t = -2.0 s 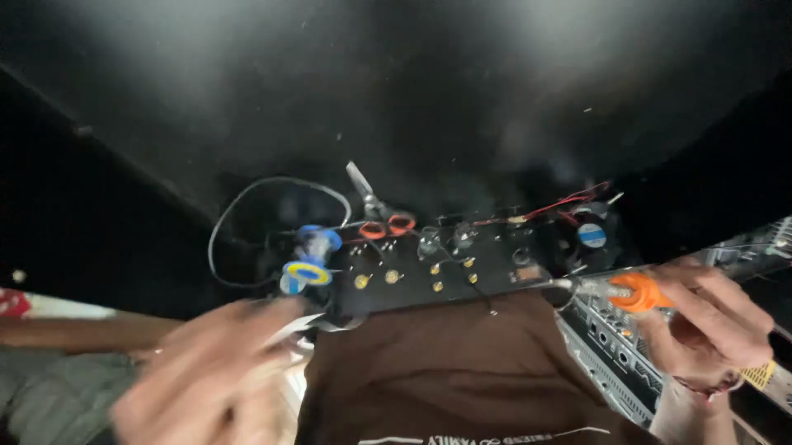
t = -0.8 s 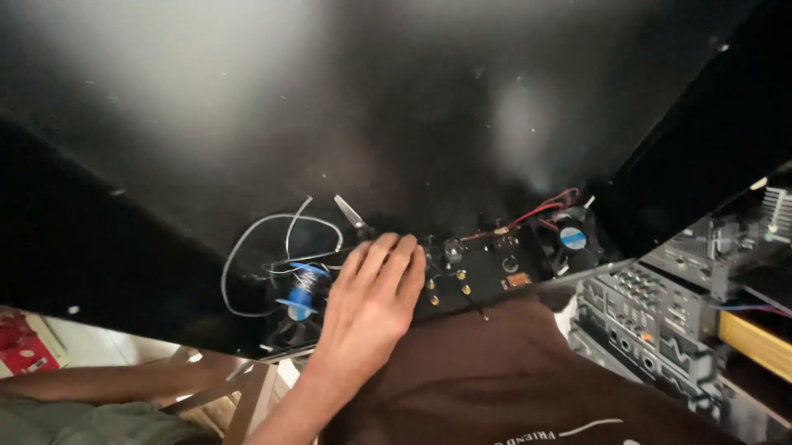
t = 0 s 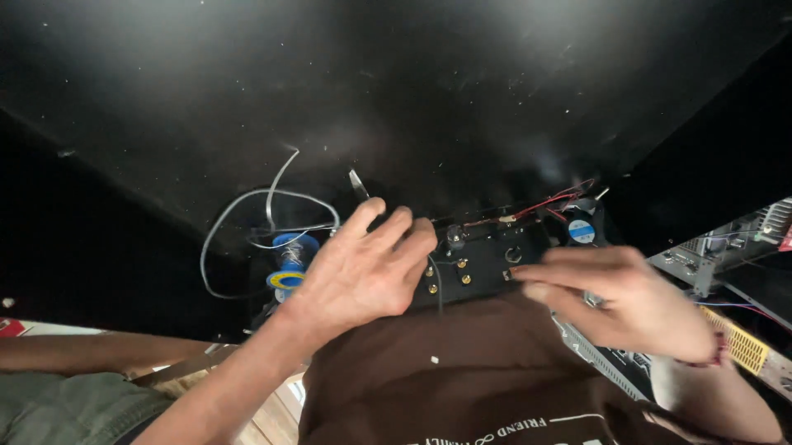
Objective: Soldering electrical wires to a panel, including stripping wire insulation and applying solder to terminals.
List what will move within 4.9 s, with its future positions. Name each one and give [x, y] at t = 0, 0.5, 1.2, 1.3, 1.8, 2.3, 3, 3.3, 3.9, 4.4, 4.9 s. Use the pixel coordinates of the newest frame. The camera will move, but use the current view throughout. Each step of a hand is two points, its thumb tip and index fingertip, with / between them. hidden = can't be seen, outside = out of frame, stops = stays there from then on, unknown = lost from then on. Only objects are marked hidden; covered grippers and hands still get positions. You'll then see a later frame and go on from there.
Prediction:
black and orange scissors: [364, 195] [364, 195] [364, 195] [364, 195] [364, 195] [364, 195] [364, 195] [372, 233] [309, 339] [320, 306] [445, 298]
thin black insulated wire: [439, 297] [434, 259] [425, 236] [425, 237] [422, 242] [420, 247] [206, 282] [273, 253] [328, 197] [254, 196] [346, 185]
left hand: [418, 241]/[412, 250] [385, 219]/[382, 241] [368, 218]/[379, 228] [379, 216]/[386, 228] [384, 223]/[383, 246] [378, 247]/[388, 243] [175, 360]/[164, 363] [207, 313]/[249, 282] [329, 264]/[333, 240] [249, 273]/[274, 257] [326, 266]/[336, 241]
right hand: [531, 299]/[513, 277] [435, 278]/[430, 267] [434, 239]/[430, 231] [433, 241]/[432, 230] [432, 244]/[420, 242] [434, 265]/[431, 268] [424, 243]/[407, 224] [409, 235]/[413, 248] [389, 292]/[368, 289] [357, 331]/[345, 274] [434, 340]/[451, 260]

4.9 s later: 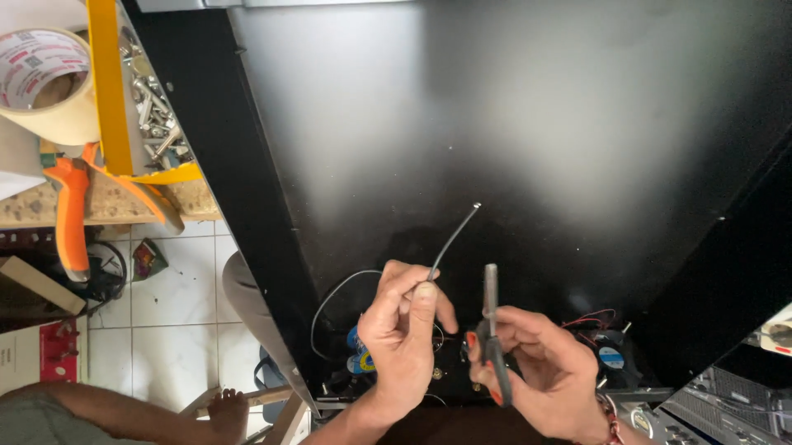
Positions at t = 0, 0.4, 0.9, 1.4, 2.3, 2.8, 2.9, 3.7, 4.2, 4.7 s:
black and orange scissors: [490, 328] [466, 320] [470, 307] [473, 309] [473, 311] [476, 308] [476, 308] [485, 308] stops
thin black insulated wire: [442, 253] [461, 263] [482, 277] [469, 274] [474, 275] [482, 277] [482, 280] [490, 277] [484, 268] [494, 272]
left hand: [429, 288]/[435, 277] [440, 300]/[449, 308] [451, 300]/[456, 314] [452, 301]/[463, 305] [447, 301]/[457, 330] [450, 300]/[448, 331] [447, 301]/[451, 336] [463, 302]/[475, 312] [468, 303]/[472, 315] [462, 305]/[476, 301]
right hand: [479, 371]/[494, 311] [450, 387]/[460, 303] [440, 369]/[465, 293] [478, 317]/[483, 304] [476, 319]/[487, 294] [466, 321]/[485, 284] [470, 319]/[484, 286] [476, 323]/[493, 284] [521, 332]/[506, 288] [479, 324]/[499, 285]

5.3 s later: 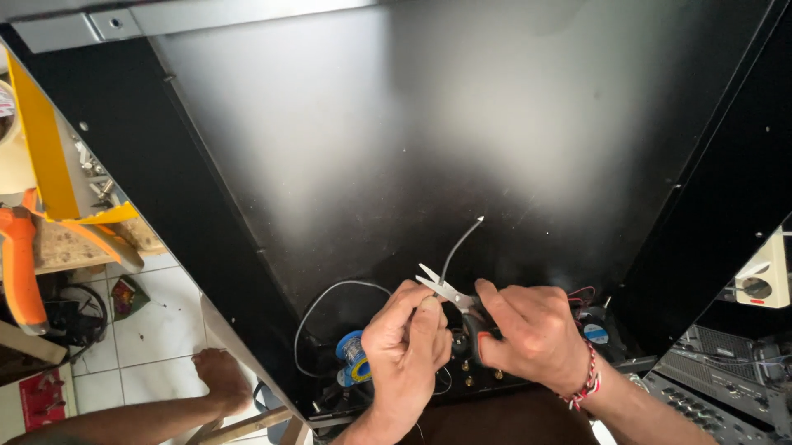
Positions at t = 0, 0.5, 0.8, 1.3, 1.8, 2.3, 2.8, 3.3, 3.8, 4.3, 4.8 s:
black and orange scissors: [460, 300] [459, 301] [459, 300] [459, 303] [463, 301] [463, 304] [464, 301] [465, 304] [468, 300] [469, 305] [479, 317]
thin black insulated wire: [448, 261] [450, 263] [452, 267] [452, 268] [450, 260] [457, 263] [450, 260] [459, 262] [453, 262] [467, 271] [443, 259]
left hand: [430, 302]/[448, 302] [430, 298]/[435, 321] [428, 298]/[446, 320] [433, 297]/[443, 303] [434, 298]/[450, 316] [431, 300]/[451, 318] [434, 298]/[448, 322] [439, 301]/[450, 317] [439, 296]/[453, 309] [437, 301]/[458, 316] [426, 298]/[431, 298]
right hand: [501, 318]/[481, 286] [464, 315]/[474, 276] [488, 315]/[479, 278] [467, 312]/[475, 283] [503, 314]/[482, 282] [468, 315]/[476, 282] [508, 314]/[487, 287] [468, 315]/[481, 283] [514, 312]/[494, 285] [472, 313]/[485, 281] [462, 354]/[461, 327]

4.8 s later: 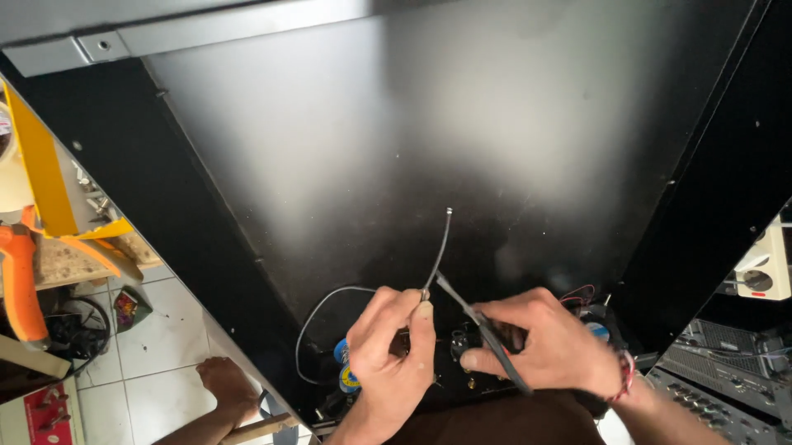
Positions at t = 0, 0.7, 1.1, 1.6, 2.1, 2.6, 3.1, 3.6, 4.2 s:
black and orange scissors: [476, 319] [520, 314] [520, 308] [522, 312] [483, 317] [455, 321] [406, 338] stops
thin black insulated wire: [438, 262] [491, 299] [492, 306] [513, 284] [484, 278] [401, 273] [433, 286] [451, 339] [461, 333]
left hand: [423, 302]/[427, 302] [473, 316]/[478, 310] [457, 312]/[482, 307] [495, 318]/[513, 323] [465, 302]/[483, 299] [392, 312]/[399, 301] [388, 321]/[415, 316] [414, 329]/[428, 348] [452, 328]/[454, 336]
right hand: [462, 357]/[460, 330] [488, 307]/[502, 289] [513, 304]/[518, 286] [525, 322]/[536, 278] unknown

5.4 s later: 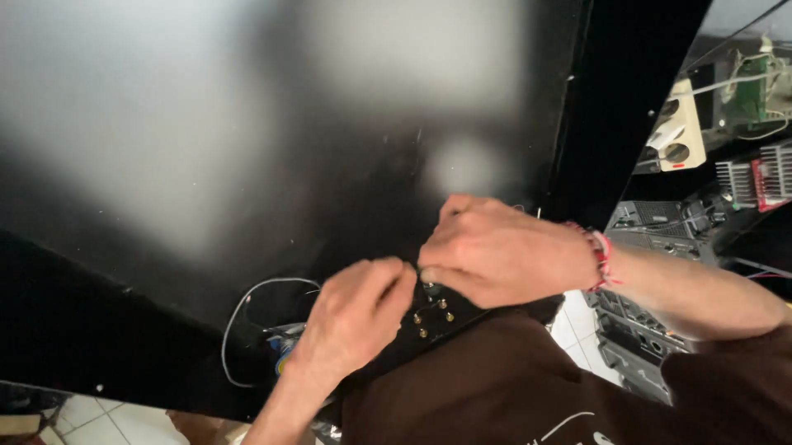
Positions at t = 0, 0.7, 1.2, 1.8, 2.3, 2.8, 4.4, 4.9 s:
thin black insulated wire: [417, 267] [473, 197] [437, 220] [450, 178] [475, 174] [503, 158] stops
silver solder wire from blue spool: [301, 299] [301, 299] [301, 299] [301, 299] [301, 299] [301, 299] [301, 299] [322, 277]
left hand: [406, 282]/[407, 284] [438, 264]/[432, 230] [414, 234]/[415, 212] [386, 235]/[376, 210] [476, 234]/[479, 202] [483, 223]/[491, 193] [287, 319]/[288, 297] [305, 315]/[319, 306]
right hand: [425, 271]/[461, 277] [501, 198]/[515, 219] [446, 230]/[441, 227] [478, 139]/[455, 145] [556, 138]/[515, 117] [568, 228]/[555, 222] unknown

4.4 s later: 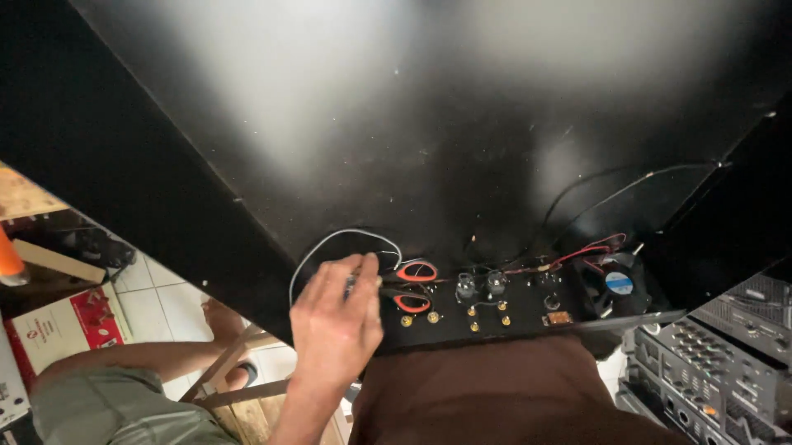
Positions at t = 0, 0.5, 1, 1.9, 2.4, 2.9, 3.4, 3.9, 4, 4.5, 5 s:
orange-handled soldering iron: hidden hidden outside [462, 269] [574, 333] [744, 314] [713, 282] [700, 276] [698, 275] stops
silver solder wire from blue spool: [386, 252] [415, 245] [452, 235] [410, 313] [501, 347] [654, 307] [647, 180] stops
left hand: [365, 277]/[373, 256] [377, 277]/[393, 273] [456, 351]/[448, 353] [342, 399]/[346, 396] [380, 321]/[377, 286] [630, 292]/[648, 311] [609, 176]/[629, 195] [607, 178]/[628, 192] [609, 177]/[626, 193] [618, 177]/[627, 192] [616, 176]/[629, 195]

